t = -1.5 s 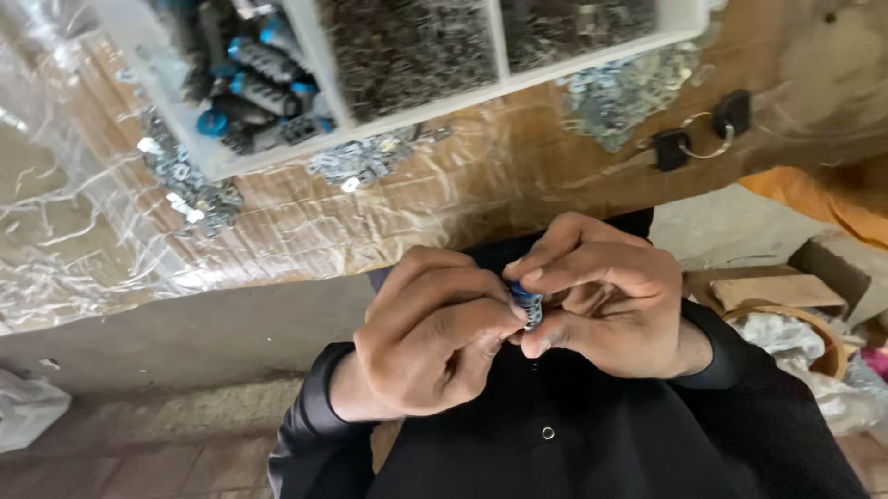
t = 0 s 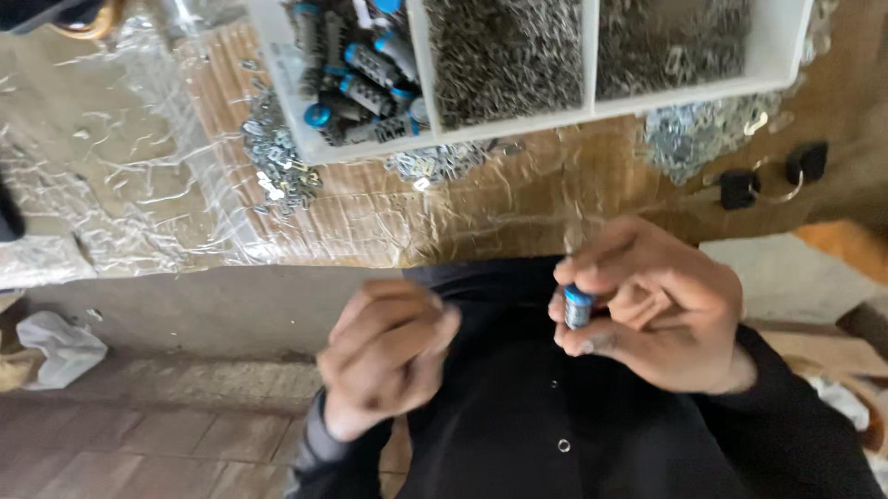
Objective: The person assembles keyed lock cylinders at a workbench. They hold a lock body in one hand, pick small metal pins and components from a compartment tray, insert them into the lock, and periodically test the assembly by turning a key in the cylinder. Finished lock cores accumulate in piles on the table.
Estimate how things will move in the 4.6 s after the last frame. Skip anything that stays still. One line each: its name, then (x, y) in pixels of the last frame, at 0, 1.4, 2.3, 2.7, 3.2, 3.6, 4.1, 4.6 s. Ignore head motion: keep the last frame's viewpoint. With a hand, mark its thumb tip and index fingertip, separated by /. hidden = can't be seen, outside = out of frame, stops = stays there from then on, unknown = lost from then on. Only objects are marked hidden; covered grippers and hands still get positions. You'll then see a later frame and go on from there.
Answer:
blue-capped lock cylinder: (577, 306) (614, 299) (526, 395) hidden hidden hidden hidden hidden
ring with two black-headed keys: (774, 177) (552, 312) (508, 432) hidden hidden hidden hidden hidden
blue-capped lock cylinder: hidden hidden hidden hidden (573, 19) outside outside (588, 26)
left hand: (461, 305)/(458, 295) (554, 323)/(533, 294) (520, 399)/(543, 411) (372, 89)/(369, 42) (565, 42)/outside (515, 15)/outside (548, 46)/(522, 12) (530, 48)/(498, 11)
right hand: (574, 335)/(582, 276) (638, 300)/(630, 274) (564, 395)/(542, 316) (537, 63)/outside (567, 42)/outside outside (628, 23)/outside (609, 49)/outside

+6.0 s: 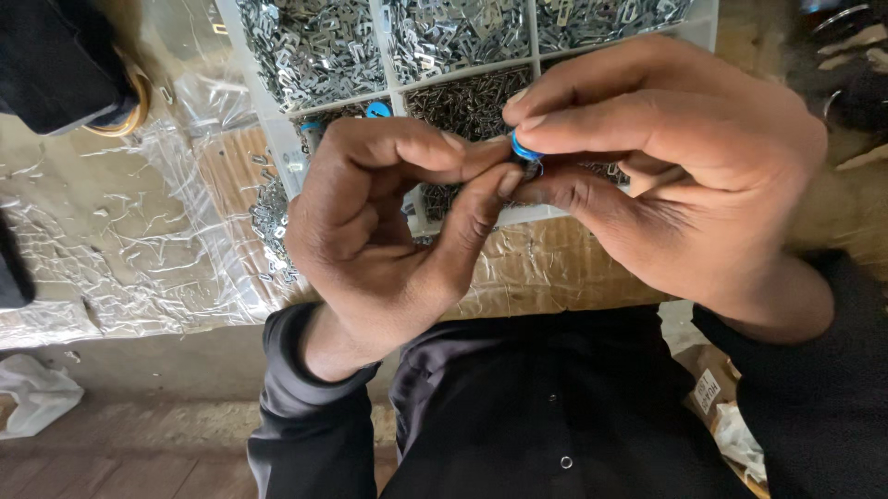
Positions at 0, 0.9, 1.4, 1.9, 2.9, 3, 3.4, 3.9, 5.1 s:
blue-capped lock cylinder: (527, 154) (536, 140) (528, 152) (563, 91) (533, 153) (534, 156) (538, 153) (541, 138) (546, 140)
left hand: (490, 172)/(441, 135) (486, 170)/(441, 150) (495, 170)/(454, 147) (500, 124)/(492, 99) (511, 160)/(499, 148) (510, 165)/(498, 156) (513, 166)/(500, 150) (506, 143)/(490, 131) (493, 161)/(461, 160)
right hand: (523, 174)/(534, 118) (538, 157)/(551, 103) (536, 157)/(531, 123) (559, 124)/(574, 54) (538, 154)/(554, 117) (537, 151)/(550, 125) (528, 167)/(554, 117) (536, 155)/(560, 101) (540, 157)/(567, 94)

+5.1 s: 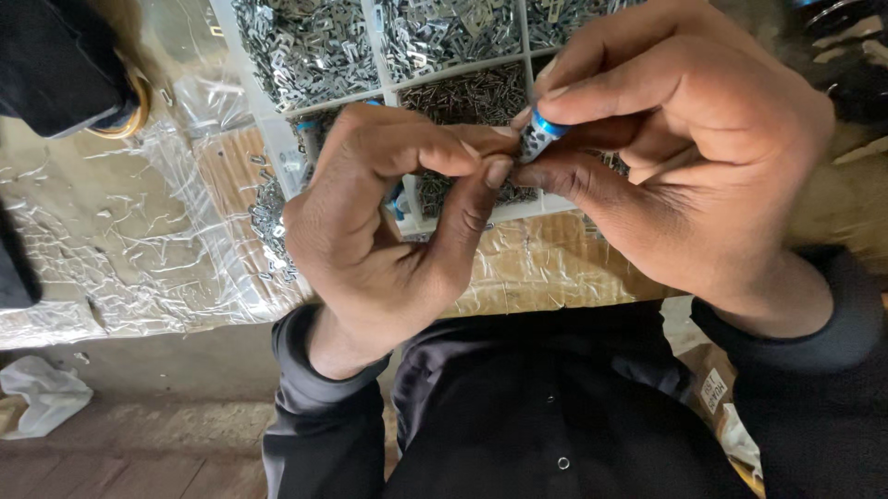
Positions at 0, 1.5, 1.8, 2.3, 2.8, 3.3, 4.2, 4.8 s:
blue-capped lock cylinder: (538, 137) (530, 159) (533, 145) (545, 123) (689, 310) (652, 323) (754, 298) (657, 263)
ring with black-headed keys: hidden hidden hidden hidden hidden hidden (697, 243) (659, 225)
left hand: (485, 158)/(453, 157) (490, 167)/(452, 155) (484, 165)/(452, 171) (473, 133)/(454, 113) (529, 216)/(501, 205) outside (618, 254)/(625, 235) (502, 250)/(517, 238)
right hand: (533, 154)/(559, 91) (527, 158)/(549, 112) (528, 157)/(555, 111) (540, 151)/(547, 89) (660, 335)/(697, 292) (631, 337)/(654, 308) (706, 318)/(781, 293) (634, 288)/(676, 250)

